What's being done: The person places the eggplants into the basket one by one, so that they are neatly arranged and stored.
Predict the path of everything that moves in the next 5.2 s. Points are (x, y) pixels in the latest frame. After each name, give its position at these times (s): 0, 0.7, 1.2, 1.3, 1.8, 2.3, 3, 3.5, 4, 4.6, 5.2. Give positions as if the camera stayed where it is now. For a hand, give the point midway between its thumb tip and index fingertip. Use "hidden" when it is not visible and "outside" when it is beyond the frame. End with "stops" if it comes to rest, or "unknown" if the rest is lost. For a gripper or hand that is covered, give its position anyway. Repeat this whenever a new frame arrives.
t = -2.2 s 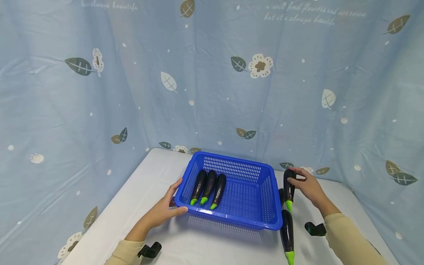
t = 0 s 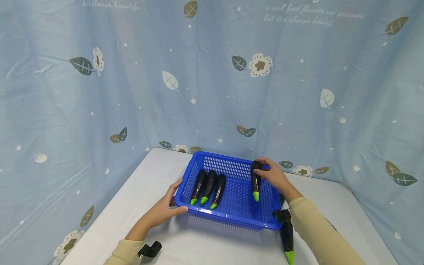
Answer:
dark purple eggplant with green stem: (256, 180) (245, 185) (239, 188) (238, 188) (234, 191) (230, 194) stops
right hand: (255, 166) (243, 173) (236, 177) (235, 177) (231, 180) (229, 184) (230, 182) (236, 179) (243, 176) (249, 171) (258, 168)

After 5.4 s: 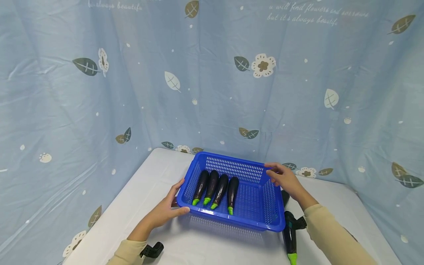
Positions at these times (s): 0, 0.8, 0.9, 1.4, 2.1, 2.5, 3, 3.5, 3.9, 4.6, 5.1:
right hand: (266, 170) (279, 179) (280, 180) (285, 191) (290, 204) (289, 211) (288, 215) (287, 216) (288, 217) (291, 215) (293, 211)

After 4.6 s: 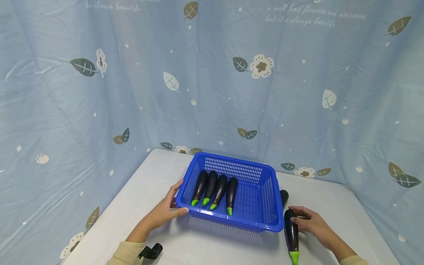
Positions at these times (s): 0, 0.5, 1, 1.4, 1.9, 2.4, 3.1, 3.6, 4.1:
dark purple eggplant with green stem: (291, 236) (293, 232) (293, 224) (295, 216) (293, 211) (290, 205) (278, 193) (266, 189) (259, 188)
right hand: (290, 215) (292, 211) (293, 204) (295, 197) (293, 192) (289, 186) (278, 175) (268, 171) (260, 170)

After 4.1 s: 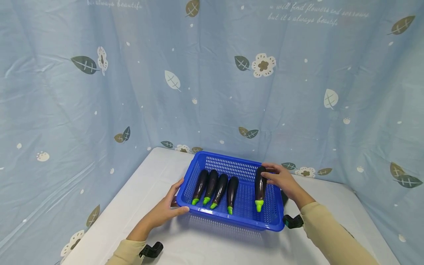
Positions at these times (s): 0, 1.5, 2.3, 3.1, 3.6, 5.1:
dark purple eggplant with green stem: (260, 188) (244, 195) (241, 198) stops
right hand: (261, 170) (244, 181) (241, 185) (246, 180) (254, 176) (283, 180)

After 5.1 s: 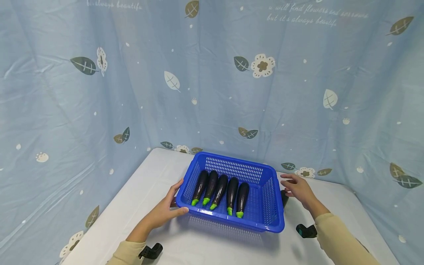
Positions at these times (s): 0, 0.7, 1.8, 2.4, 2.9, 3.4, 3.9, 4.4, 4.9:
dark purple eggplant with green stem: (284, 199) (284, 199) (285, 202) (289, 210) (292, 212) (292, 212) (291, 210) (290, 201) (290, 195)
right hand: (283, 180) (286, 190) (285, 194) (293, 197) (296, 199) (296, 199) (295, 195) (294, 188) (293, 181)

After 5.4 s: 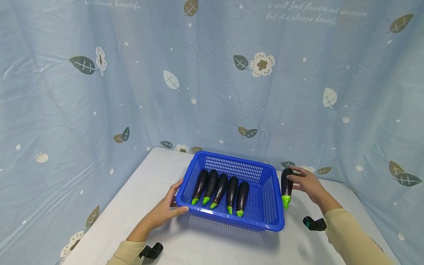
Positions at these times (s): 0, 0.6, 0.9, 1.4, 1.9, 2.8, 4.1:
dark purple eggplant with green stem: (286, 187) (275, 183) (269, 183) (260, 186) (254, 190) (252, 195) (254, 199)
right hand: (289, 173) (278, 169) (270, 169) (261, 171) (254, 176) (254, 182) (251, 185)

